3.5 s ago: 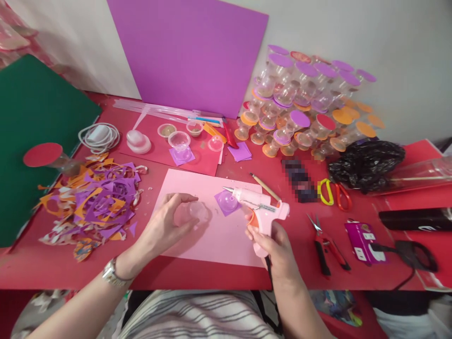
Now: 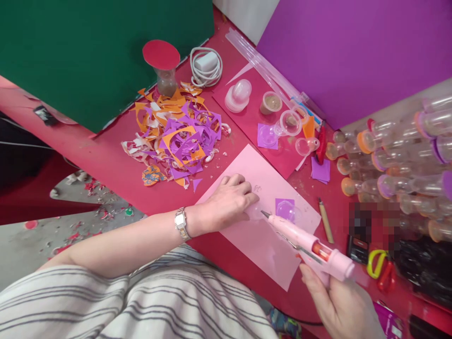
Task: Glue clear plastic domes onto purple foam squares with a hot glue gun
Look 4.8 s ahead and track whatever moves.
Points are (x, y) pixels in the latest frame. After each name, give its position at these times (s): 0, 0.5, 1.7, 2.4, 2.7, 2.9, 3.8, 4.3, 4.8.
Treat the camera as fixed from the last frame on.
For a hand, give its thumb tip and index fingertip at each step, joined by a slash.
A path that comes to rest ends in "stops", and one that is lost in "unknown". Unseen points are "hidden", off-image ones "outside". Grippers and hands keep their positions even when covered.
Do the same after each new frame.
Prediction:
pink hot glue gun: (312, 249) (311, 246) (312, 241) (310, 240) (310, 239) (311, 239) (309, 239) stops
right hand: (303, 268)/(302, 270) (304, 269)/(302, 263) (311, 261)/(309, 270) (307, 264)/(316, 285) (307, 265)/(307, 270) (308, 263)/(302, 260) (307, 265)/(324, 291) (306, 263)/(314, 274) (305, 262)/(312, 271)

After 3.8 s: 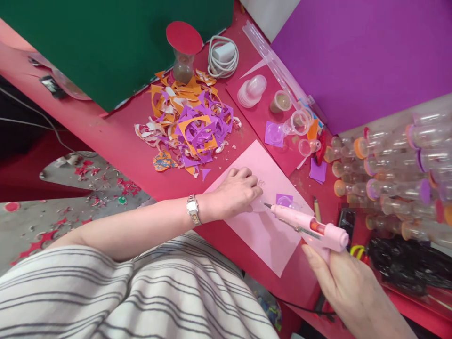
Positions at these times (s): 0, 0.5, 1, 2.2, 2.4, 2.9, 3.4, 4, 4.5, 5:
pink hot glue gun: (310, 228) (310, 227) (309, 227) (308, 224) (308, 223) (306, 222) (306, 221) (302, 219) stops
right hand: (310, 249)/(320, 273) (308, 249)/(311, 260) (307, 247)/(309, 257) (307, 242)/(307, 251) (305, 242)/(309, 254) (304, 239)/(307, 249) (301, 240)/(304, 247) (299, 238)/(311, 257) (297, 239)/(307, 252) (297, 239)/(304, 249)

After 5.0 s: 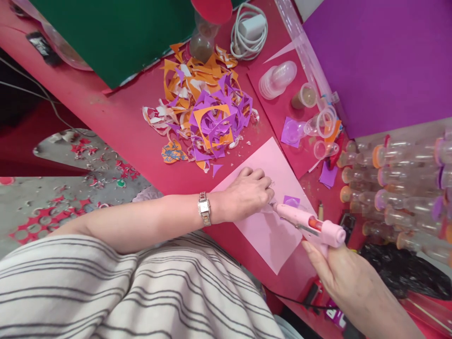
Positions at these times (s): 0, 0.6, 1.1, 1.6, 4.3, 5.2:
pink hot glue gun: (311, 225) (310, 226) (365, 250) (370, 242) (319, 221) (320, 215)
clear plastic dome: (268, 205) (267, 205) (266, 201) (297, 189) (362, 203) (348, 202)
left hand: (263, 202)/(261, 200) (263, 211)/(264, 199) (260, 211)/(264, 196) (301, 207)/(300, 178) (389, 231)/(358, 199) (374, 227)/(349, 191)
right hand: (305, 245)/(307, 253) (306, 245)/(304, 242) (350, 270)/(341, 283) (376, 258)/(336, 263) (311, 225)/(293, 238) (319, 221)/(293, 234)

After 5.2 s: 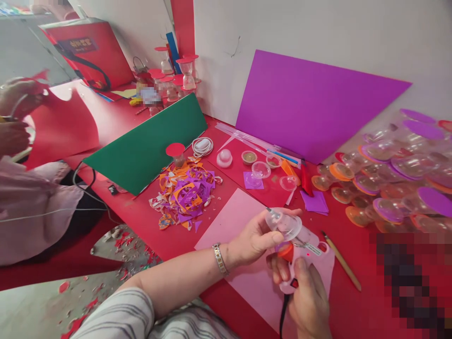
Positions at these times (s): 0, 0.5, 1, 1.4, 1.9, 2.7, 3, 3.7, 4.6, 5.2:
pink hot glue gun: (298, 248) (299, 248) (295, 248) (296, 248) (295, 248) (308, 252) (293, 252) (290, 247) (305, 252) (295, 250)
clear plastic dome: (285, 225) (285, 227) (283, 228) (284, 229) (283, 230) (286, 222) (273, 220) (275, 224) (284, 221) (273, 222)
left hand: (288, 239)/(298, 215) (288, 242)/(296, 216) (288, 245)/(295, 219) (285, 246)/(294, 219) (288, 247)/(296, 221) (271, 232)/(292, 214) (266, 216)/(286, 216) (276, 235)/(290, 220) (262, 222)/(291, 217) (269, 225)/(288, 223)
right hand: (294, 254)/(285, 280) (297, 255)/(285, 282) (296, 256)/(283, 283) (298, 256)/(283, 283) (297, 256)/(284, 286) (296, 262)/(285, 274) (277, 261)/(276, 256) (284, 258)/(276, 282) (288, 263)/(280, 268) (276, 263)/(271, 272)

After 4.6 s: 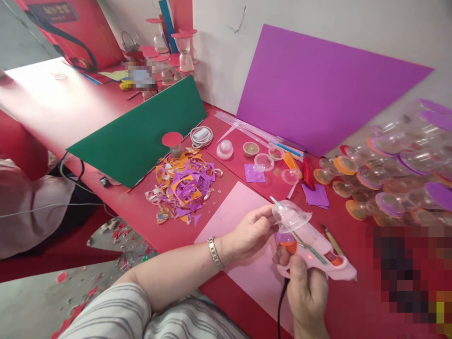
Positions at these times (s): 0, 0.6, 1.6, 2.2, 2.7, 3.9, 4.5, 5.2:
pink hot glue gun: (308, 247) (297, 244) (301, 247) (298, 244) (290, 240) (288, 237) (290, 237) (325, 243)
clear plastic dome: (290, 217) (278, 217) (289, 219) (281, 216) (282, 217) (276, 215) (265, 203) (254, 203)
left hand: (269, 219)/(296, 212) (275, 222)/(293, 218) (283, 230)/(301, 212) (277, 220)/(298, 219) (290, 232)/(294, 207) (279, 225)/(285, 201) (264, 209)/(277, 194) (272, 217)/(262, 192)
right hand: (291, 258)/(281, 261) (277, 257)/(271, 265) (293, 255)/(285, 274) (277, 255)/(272, 261) (296, 249)/(282, 275) (290, 249)/(273, 257) (297, 246)/(285, 271) (322, 252)/(302, 261)

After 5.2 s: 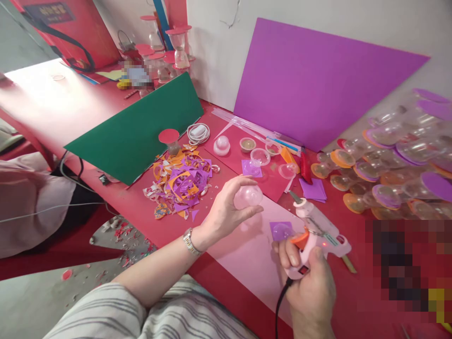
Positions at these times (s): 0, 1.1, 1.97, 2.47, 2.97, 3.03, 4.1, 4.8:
pink hot glue gun: (318, 234) (299, 257) (275, 241) (281, 234) (271, 231) (269, 232) (287, 243) (272, 237)
clear plastic dome: (249, 197) (244, 227) stops
left hand: (266, 210)/(257, 186) (243, 238)/(243, 220) (244, 238)/(241, 223) (243, 236)/(242, 225) (242, 230)/(243, 225) (242, 231)/(243, 225) (244, 237)/(241, 224) (245, 235)/(241, 224)
right hand: (315, 242)/(296, 252) (290, 275)/(292, 281) (266, 255)/(290, 274) (275, 253)/(298, 270) (263, 247)/(289, 264) (262, 248)/(288, 264) (274, 259)/(303, 283) (264, 252)/(284, 264)

